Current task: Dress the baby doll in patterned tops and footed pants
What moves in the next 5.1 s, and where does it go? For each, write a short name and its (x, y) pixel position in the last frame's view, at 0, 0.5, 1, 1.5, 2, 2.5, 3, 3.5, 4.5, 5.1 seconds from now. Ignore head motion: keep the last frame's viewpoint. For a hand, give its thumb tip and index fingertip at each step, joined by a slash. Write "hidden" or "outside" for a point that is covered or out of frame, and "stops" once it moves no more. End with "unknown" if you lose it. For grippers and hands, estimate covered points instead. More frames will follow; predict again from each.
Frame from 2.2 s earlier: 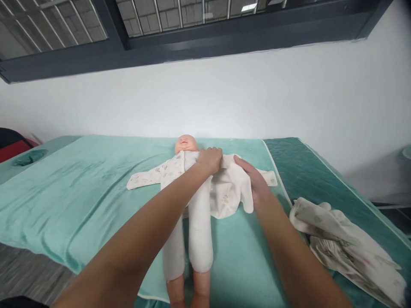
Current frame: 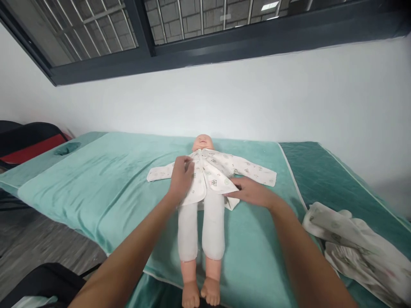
baby doll: (202, 192) (202, 192) (202, 192) (202, 192) (202, 192) (202, 192) (203, 193) (206, 187) (210, 184) (209, 184)
patterned baby top: (205, 175) (201, 176) (203, 178) (203, 178) (197, 179) (200, 180) (204, 179) (208, 173) (212, 170) (211, 171)
left hand: (192, 164)/(191, 161) (181, 210)/(182, 199) (172, 212)/(176, 206) (169, 211)/(173, 203) (169, 213)/(173, 212) (169, 212)/(172, 212) (177, 181)/(184, 182) (189, 172)/(195, 170) (192, 168)/(198, 166) (164, 180)/(161, 173)
right hand: (224, 195)/(224, 195) (215, 197)/(214, 189) (234, 209)/(231, 203) (237, 210)/(235, 197) (208, 200)/(194, 184) (231, 176)/(227, 179) (227, 178)/(232, 191) (225, 176)/(226, 177) (230, 174)/(228, 171) (241, 173)/(239, 172)

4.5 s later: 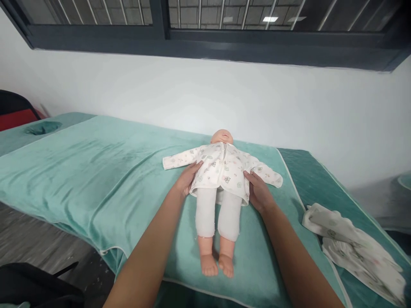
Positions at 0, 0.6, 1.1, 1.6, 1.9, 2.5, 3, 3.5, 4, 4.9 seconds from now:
patterned baby top: (222, 167) (221, 168) (221, 167) (222, 167) (222, 167) (222, 167) (223, 167) (222, 167) (224, 170) (191, 172)
patterned baby pants: (353, 246) (353, 246) (353, 246) (353, 246) (353, 246) (353, 246) (353, 246) (353, 246) (353, 246) (321, 251)
left hand: (204, 163)/(208, 162) (173, 172)/(169, 165) (167, 166)/(170, 156) (160, 164)/(166, 156) (161, 166)/(167, 157) (163, 166)/(167, 157) (184, 183)/(186, 176) (193, 193)/(194, 193) (192, 198)/(195, 198) (198, 220)/(202, 206)
right hand: (243, 171)/(239, 169) (253, 172)/(250, 170) (256, 173)/(256, 170) (281, 185)/(289, 181) (277, 175)/(284, 174) (287, 183)/(285, 176) (267, 177)/(269, 171) (243, 208)/(250, 190) (254, 208)/(255, 195) (311, 246)/(312, 244)

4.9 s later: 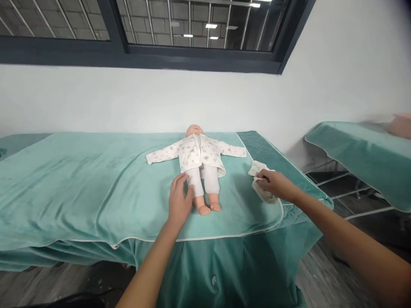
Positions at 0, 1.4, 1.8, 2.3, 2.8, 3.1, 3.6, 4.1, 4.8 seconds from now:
patterned baby pants: (263, 181) (263, 180) (250, 185) (207, 179) (174, 163) (196, 186) (201, 198) (202, 206) (193, 201)
left hand: (190, 186)/(190, 177) (180, 181)/(184, 174) (190, 177)/(193, 171) (202, 149)/(193, 147) (159, 112)/(156, 115) (178, 129)/(161, 107) (198, 140)/(181, 146) (209, 168)/(207, 162) (203, 164)/(205, 152)
right hand: (258, 181)/(259, 181) (252, 195)/(254, 191) (242, 186)/(246, 188) (187, 134)/(204, 140) (195, 141)/(202, 137) (191, 129)/(196, 135) (199, 161)/(203, 159) (207, 135)/(211, 153) (199, 175)/(192, 173)

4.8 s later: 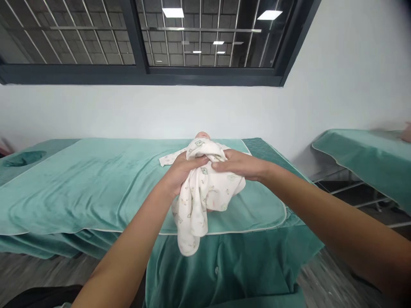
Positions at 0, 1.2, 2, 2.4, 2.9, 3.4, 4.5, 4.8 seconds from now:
patterned baby pants: (203, 188) (209, 192) (215, 220) (212, 206) (211, 197) (209, 187) stops
left hand: (211, 159)/(213, 151) (217, 177)/(221, 171) (219, 199)/(219, 202) (221, 191)/(221, 190) (219, 176)/(217, 179) (210, 166)/(212, 164) (212, 171)/(209, 173) (207, 172)/(207, 171)
right hand: (208, 167)/(203, 168) (221, 172)/(215, 167) (223, 203)/(220, 201) (227, 191)/(230, 189) (226, 181)/(227, 178) (223, 174)/(222, 170) (210, 172)/(216, 173) (210, 169)/(211, 169)

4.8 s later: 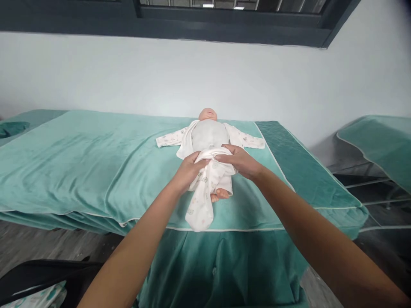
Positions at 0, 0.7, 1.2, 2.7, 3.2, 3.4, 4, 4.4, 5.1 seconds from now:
patterned baby pants: (209, 180) (209, 180) (222, 180) (220, 205) (219, 204) (217, 200) (213, 197) (209, 194) (206, 190)
left hand: (212, 162)/(211, 160) (213, 160)/(210, 155) (218, 165)/(216, 159) (208, 210)/(207, 206) (205, 207)/(203, 201) (201, 199)/(200, 194) (195, 187)/(195, 187) (193, 182)/(193, 181) (191, 173)/(191, 173)
right hand: (216, 159)/(216, 158) (210, 162)/(207, 161) (213, 160)/(218, 159) (210, 190)/(212, 187) (208, 191)/(214, 187) (208, 188)/(211, 186) (210, 186)/(212, 182) (210, 186)/(213, 181) (209, 180)/(207, 175)

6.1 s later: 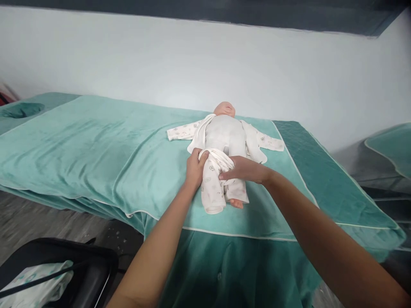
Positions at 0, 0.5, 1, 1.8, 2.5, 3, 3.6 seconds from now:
left hand: (207, 152)/(205, 157) (208, 189)/(207, 197) (204, 179)/(205, 188) (200, 180)/(202, 188) (204, 178)/(204, 182) (205, 183)/(205, 189) (192, 148)/(192, 146)
right hand: (219, 179)/(216, 172) (218, 169)/(221, 171) (219, 183)/(217, 177) (224, 167)/(220, 167) (225, 160)/(224, 163) (223, 156)/(224, 161) (246, 148)/(245, 151)

